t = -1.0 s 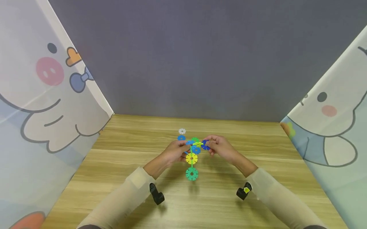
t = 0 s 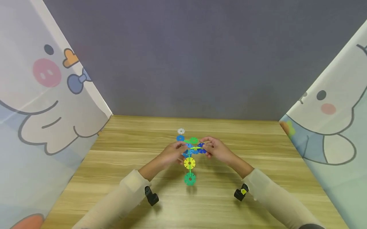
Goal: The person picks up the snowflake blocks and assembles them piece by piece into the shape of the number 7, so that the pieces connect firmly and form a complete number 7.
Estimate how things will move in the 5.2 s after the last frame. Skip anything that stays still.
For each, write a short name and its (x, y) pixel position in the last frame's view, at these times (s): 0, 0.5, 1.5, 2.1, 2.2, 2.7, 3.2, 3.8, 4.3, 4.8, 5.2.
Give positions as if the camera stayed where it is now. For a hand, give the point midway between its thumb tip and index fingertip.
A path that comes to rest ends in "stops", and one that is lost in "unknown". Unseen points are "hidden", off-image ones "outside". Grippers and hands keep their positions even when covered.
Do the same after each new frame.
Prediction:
multicolored snowflake block assembly: (190, 162) (185, 165) (171, 168) stops
dark blue snowflake block: (202, 148) (196, 151) (182, 153) stops
left hand: (188, 149) (191, 152) (184, 157) stops
right hand: (201, 146) (196, 147) (193, 148) (196, 151) stops

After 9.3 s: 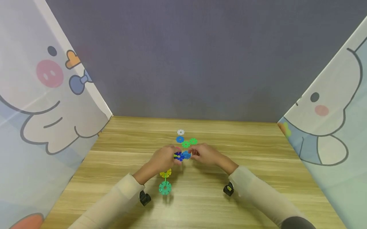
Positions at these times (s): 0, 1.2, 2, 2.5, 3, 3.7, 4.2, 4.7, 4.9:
light blue snowflake block: (187, 156) (188, 156) (191, 157) (191, 154) (195, 152) stops
right hand: (188, 158) (186, 159) (190, 162) (191, 160) (194, 158) (196, 157) stops

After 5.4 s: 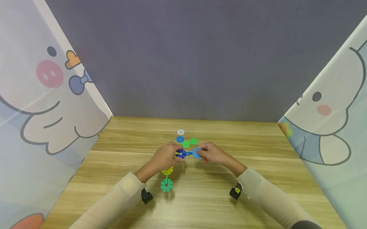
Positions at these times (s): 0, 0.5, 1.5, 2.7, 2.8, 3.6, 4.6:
light blue snowflake block: (197, 153) (197, 153) (196, 156) (193, 153) (193, 154) (185, 153) (183, 153)
left hand: (182, 158) (182, 158) (185, 159) (189, 156) (191, 156) (185, 156) (184, 157)
right hand: (197, 157) (198, 158) (195, 159) (196, 156) (194, 157) (192, 146) (192, 141)

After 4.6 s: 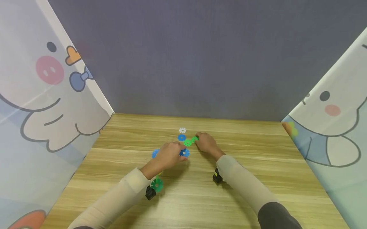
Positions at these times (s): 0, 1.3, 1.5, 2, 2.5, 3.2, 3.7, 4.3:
green snowflake block: (195, 139) (198, 140) (198, 139) (196, 146) (196, 151) (195, 150) (190, 149) (188, 151)
right hand: (194, 140) (197, 142) (197, 143) (196, 151) (194, 156) (194, 156) (190, 155) (189, 153)

